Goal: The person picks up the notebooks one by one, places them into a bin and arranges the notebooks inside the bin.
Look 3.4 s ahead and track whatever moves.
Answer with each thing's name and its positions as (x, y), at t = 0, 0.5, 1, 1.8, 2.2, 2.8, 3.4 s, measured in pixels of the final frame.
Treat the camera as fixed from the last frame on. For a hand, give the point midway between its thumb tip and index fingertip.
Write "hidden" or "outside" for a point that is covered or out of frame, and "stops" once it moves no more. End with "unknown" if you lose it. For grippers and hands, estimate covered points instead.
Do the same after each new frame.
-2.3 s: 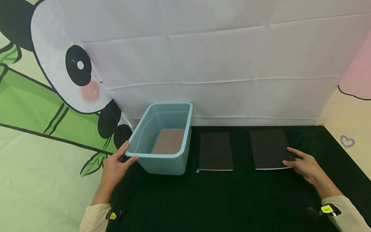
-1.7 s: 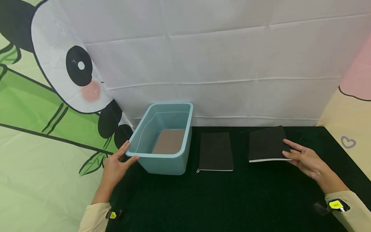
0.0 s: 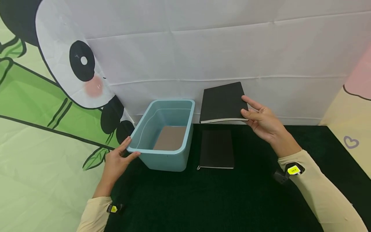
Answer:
black notebook: (223, 102) (195, 106) (179, 116) (173, 125) (172, 132) (171, 140) (171, 140)
right hand: (236, 103) (206, 106) (186, 115) (173, 120) (171, 122) (207, 119) (223, 146)

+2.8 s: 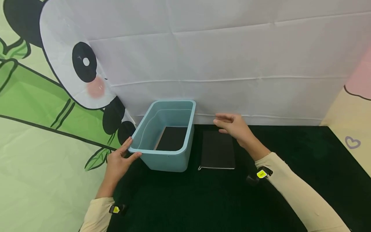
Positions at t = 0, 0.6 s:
right hand: (209, 119) (224, 146)

